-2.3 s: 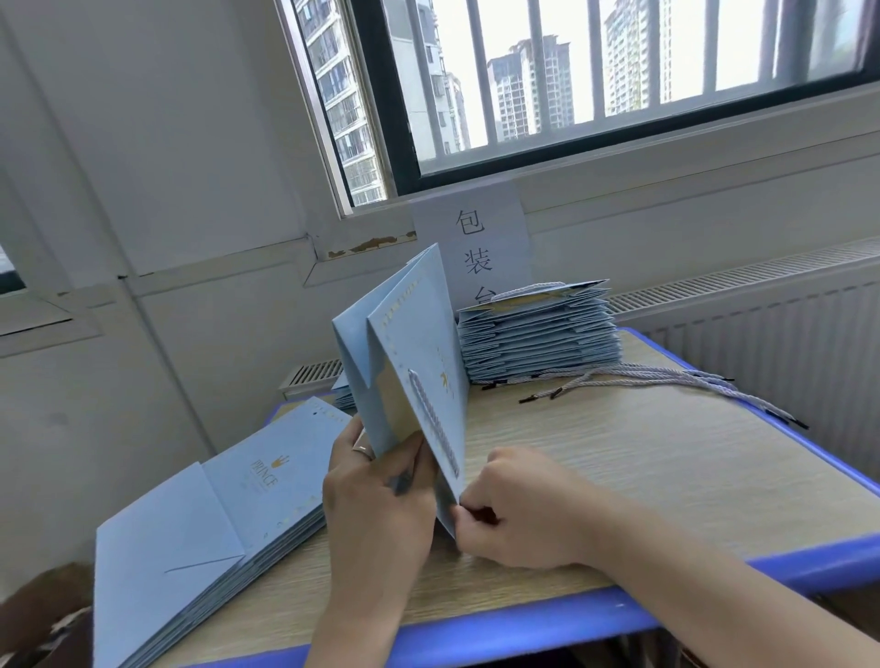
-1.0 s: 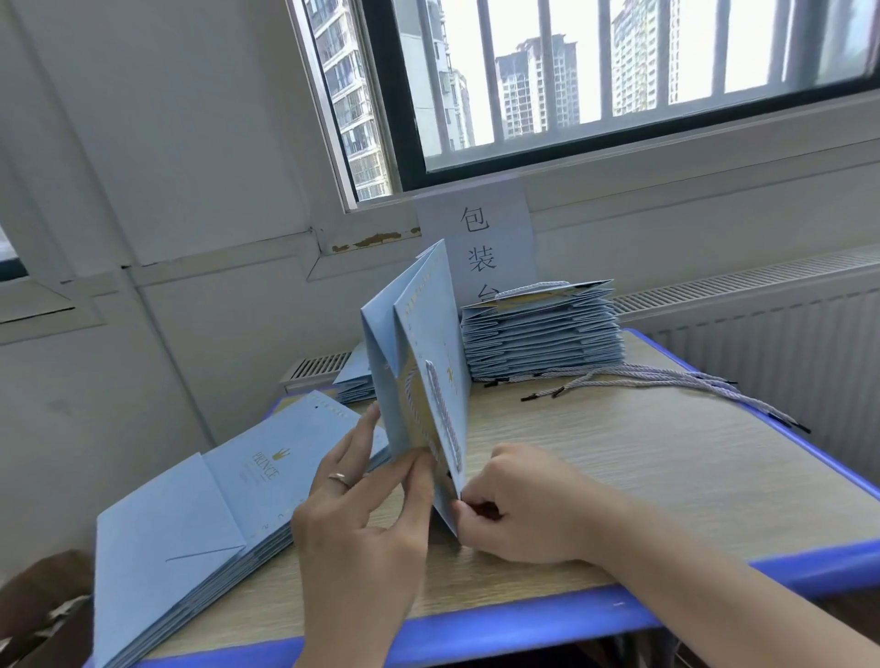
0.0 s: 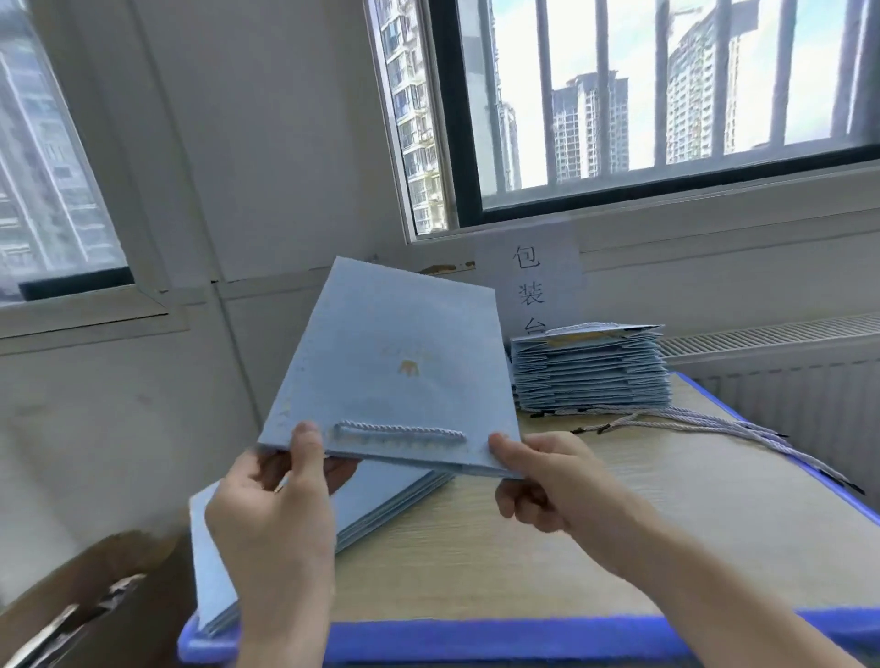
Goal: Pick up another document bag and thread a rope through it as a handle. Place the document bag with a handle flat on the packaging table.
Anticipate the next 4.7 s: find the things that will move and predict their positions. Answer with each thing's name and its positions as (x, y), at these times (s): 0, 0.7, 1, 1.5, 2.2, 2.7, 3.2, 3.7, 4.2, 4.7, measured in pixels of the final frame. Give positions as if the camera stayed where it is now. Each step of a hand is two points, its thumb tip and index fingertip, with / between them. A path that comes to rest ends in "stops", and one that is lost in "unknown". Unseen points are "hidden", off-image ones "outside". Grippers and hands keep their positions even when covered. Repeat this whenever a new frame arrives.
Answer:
light blue paper bag with rope handle: (401, 369) (427, 427) (419, 363) (411, 336) (448, 364) (451, 365) stops
left hand: (303, 421)/(315, 431) (369, 485)/(371, 489) (350, 412)/(346, 423) (351, 368)/(359, 365) (405, 379)/(383, 400) (433, 386)/(406, 405) (442, 393)/(413, 404) (436, 393)/(412, 405) (431, 393)/(406, 404) (437, 396)/(417, 404)
right hand: (487, 439)/(487, 477) (517, 459)/(541, 473) (506, 384)/(516, 399) (478, 327)/(481, 354) (458, 370)/(484, 385) (453, 376)/(474, 385) (451, 385)/(474, 386) (482, 385)/(493, 392) (476, 380)/(490, 394) (489, 394)/(486, 400)

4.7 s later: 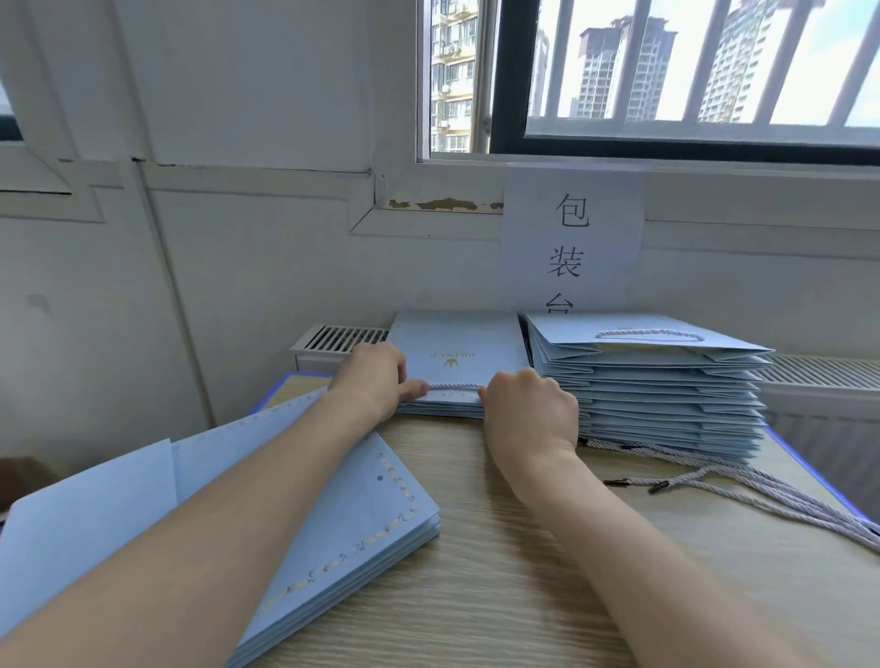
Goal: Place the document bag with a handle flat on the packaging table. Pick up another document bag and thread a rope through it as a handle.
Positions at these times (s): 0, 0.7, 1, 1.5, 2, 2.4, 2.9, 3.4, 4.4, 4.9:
light blue paper bag with rope handle: (454, 355) (453, 355) (456, 358) (456, 359) (453, 357) (464, 349) (591, 432) stops
light blue paper bag with gold crown: (303, 523) (303, 523) (303, 523) (303, 523) (303, 523) (303, 523) (303, 523) (169, 592) (576, 599) (539, 596)
left hand: (427, 383)/(398, 389) (439, 379)/(396, 377) (434, 384)/(397, 387) (412, 384)/(397, 389) (411, 375)/(398, 379) (417, 349)/(400, 333) (378, 589)/(317, 524) (296, 609)/(329, 584) outside/(593, 556) outside
right hand: (502, 400)/(496, 407) (468, 378)/(489, 385) (502, 401)/(492, 405) (520, 412)/(490, 407) (523, 412)/(497, 416) (506, 385)/(511, 414) (533, 514)/(516, 518) (524, 514)/(507, 461) outside/(586, 594) outside

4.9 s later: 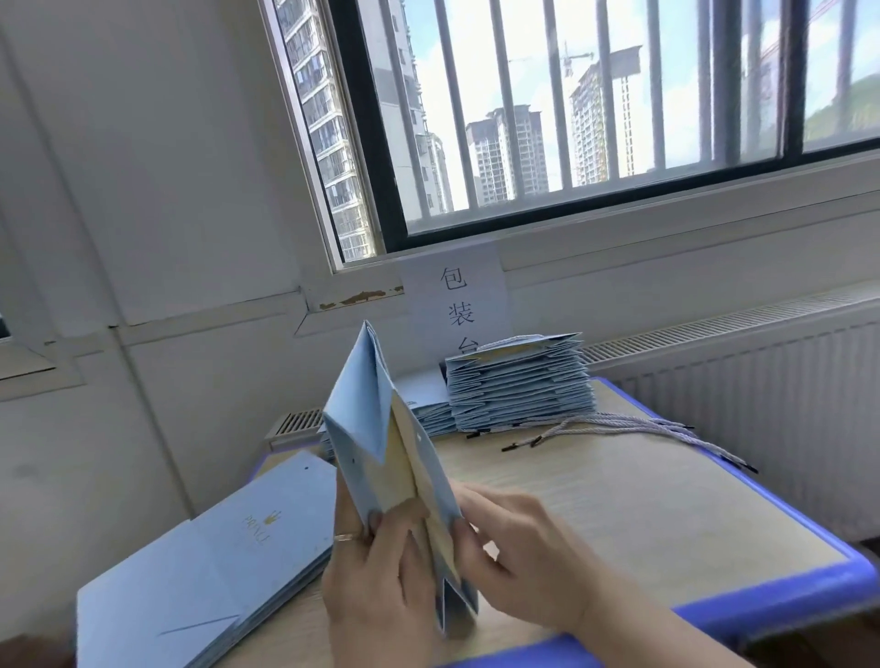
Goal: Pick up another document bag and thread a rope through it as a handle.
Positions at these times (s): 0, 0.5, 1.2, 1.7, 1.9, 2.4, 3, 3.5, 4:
light blue paper bag with gold crown: (396, 461) (379, 447) (389, 442) (372, 444) (373, 448) (386, 442) (401, 444) stops
white braided rope with black tips: hidden hidden (605, 427) (579, 406) (592, 451) (484, 473) (488, 469) (483, 496) (469, 459)
left hand: (391, 495)/(435, 499) (389, 499)/(413, 477) (395, 511)/(422, 472) (382, 493)/(401, 459) (383, 485)/(393, 443) (389, 476)/(379, 425) (420, 484)/(399, 426) (408, 479)/(394, 422) (425, 481)/(405, 424)
right hand: (459, 512)/(435, 521) (461, 485)/(438, 479) (524, 444)/(515, 446) (527, 325)/(520, 323) (499, 390)/(488, 381) (438, 436)/(434, 441) (453, 417)/(448, 421) (445, 431)/(454, 439) (439, 427)/(444, 434)

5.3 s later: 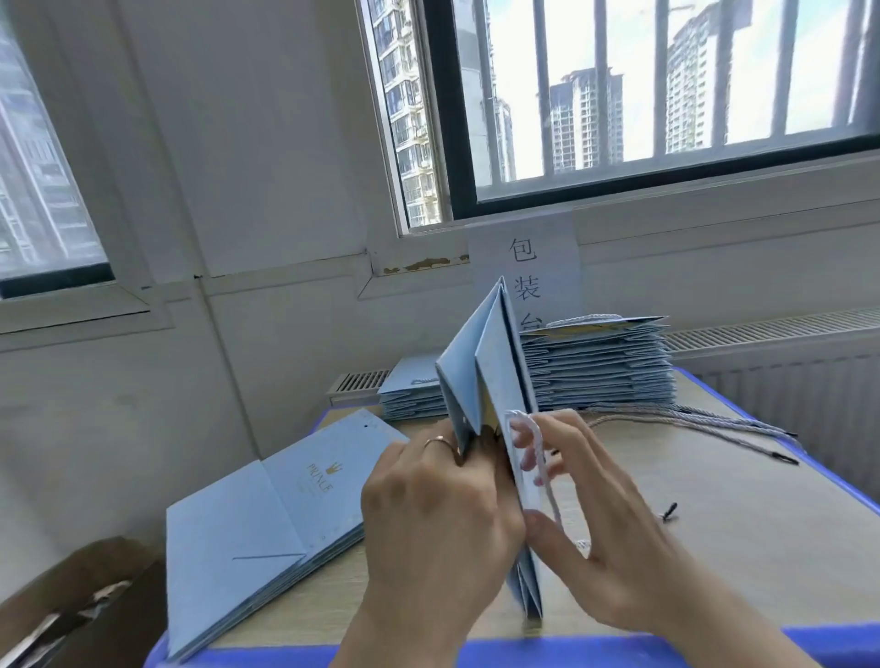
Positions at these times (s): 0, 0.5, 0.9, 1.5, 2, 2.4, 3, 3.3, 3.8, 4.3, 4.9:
light blue paper bag with gold crown: (495, 413) (478, 423) (482, 412) (469, 414) (476, 415) (472, 414) (478, 411) (489, 412) (472, 410) (478, 413) (495, 407)
white braided rope with black tips: (536, 448) (516, 439) (532, 426) (502, 428) (512, 437) (515, 432) (530, 435) (552, 433) (543, 425) (555, 426) (565, 425)
left hand: (484, 465)/(486, 477) (477, 470)/(468, 488) (511, 491)/(488, 534) (500, 502)/(521, 506) (499, 512)/(535, 507) (505, 514)/(523, 524) (503, 524)/(507, 532) (515, 538)/(517, 543) (509, 507)/(527, 529) (514, 505)/(531, 516) (501, 448)/(504, 438)
right hand: (515, 498)/(505, 421) (530, 518)/(525, 503) (528, 510)/(545, 517) (553, 479)/(571, 509) (533, 503)/(534, 504) (524, 499)/(525, 505) (513, 519)/(541, 535) (511, 526)/(553, 561) (530, 512)/(549, 555) (537, 509)/(566, 560) (533, 526)/(571, 561)

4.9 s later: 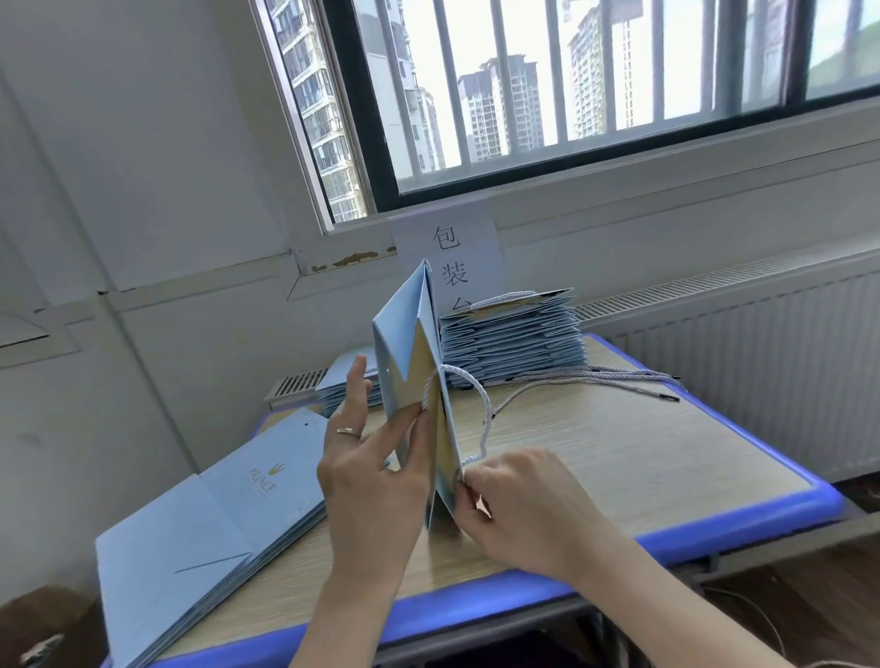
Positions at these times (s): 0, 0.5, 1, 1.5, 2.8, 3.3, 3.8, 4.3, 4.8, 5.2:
light blue paper bag with gold crown: (419, 386) (400, 385) (398, 386) (406, 382) (393, 387) (388, 384) (312, 303) (417, 347) (390, 375) (387, 392)
white braided rope with black tips: (481, 393) (438, 406) (429, 410) (433, 405) (423, 415) (380, 419) (330, 350) hidden hidden hidden
left hand: (426, 421)/(430, 412) (410, 425)/(418, 418) (416, 430)/(428, 440) (409, 403)/(420, 395) (406, 427)/(419, 432) (358, 425)/(369, 419) (299, 310)/(291, 303) (409, 370)/(406, 408) (405, 410)/(418, 392) (381, 402)/(402, 406)
right hand: (464, 487)/(497, 510) (450, 490)/(486, 513) (453, 488)/(495, 520) (454, 491)/(492, 519) (455, 495)/(494, 518) (451, 469)/(509, 497) (427, 139)/(495, 288) (443, 459)/(478, 475) (434, 498)/(446, 495) (500, 409)/(493, 410)

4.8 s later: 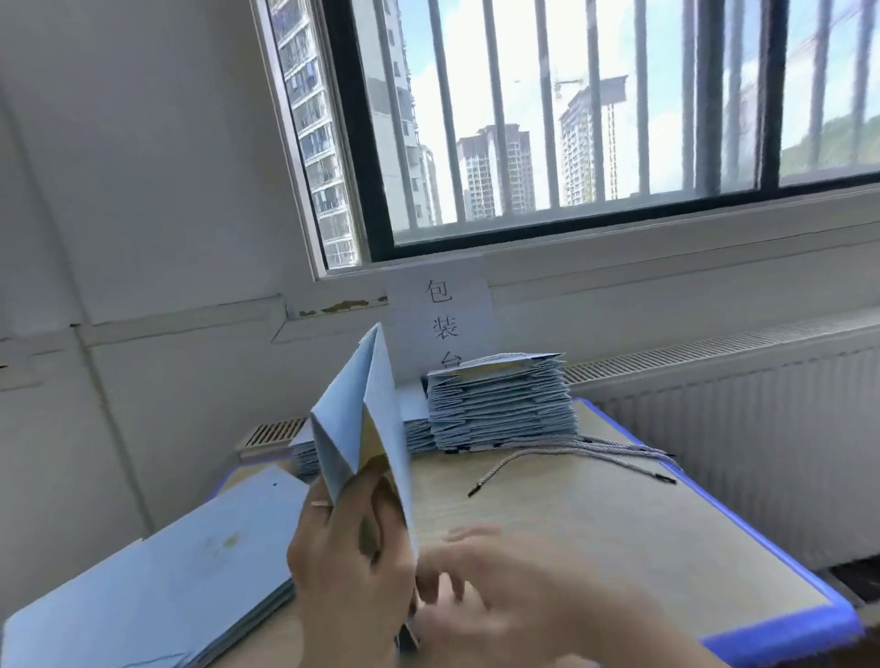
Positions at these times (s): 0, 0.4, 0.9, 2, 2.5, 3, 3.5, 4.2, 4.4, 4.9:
light blue paper bag with gold crown: (369, 448) (364, 466) (358, 473) (363, 470) (376, 461) (379, 455) (372, 455) (374, 460) (374, 461) (382, 461)
white braided rope with black tips: (564, 450) (580, 458) (549, 528) (431, 551) (432, 479) (436, 472) (430, 475) (426, 478) (427, 481) (429, 489)
left hand: (382, 490)/(398, 466) (357, 479)/(379, 482) (350, 474)/(356, 434) (370, 463)/(361, 433) (371, 502)/(385, 509) (396, 551)/(408, 554) (400, 567)/(411, 560) (405, 567)/(425, 555) stops
right hand: (407, 597)/(422, 590) (486, 481)/(478, 481) (473, 452)/(473, 468) (385, 445)/(374, 428) (450, 510)/(490, 552) (445, 481)/(482, 560) (438, 550)/(446, 551) (437, 546)/(432, 554) (433, 551)/(435, 568) (429, 550)/(439, 568)

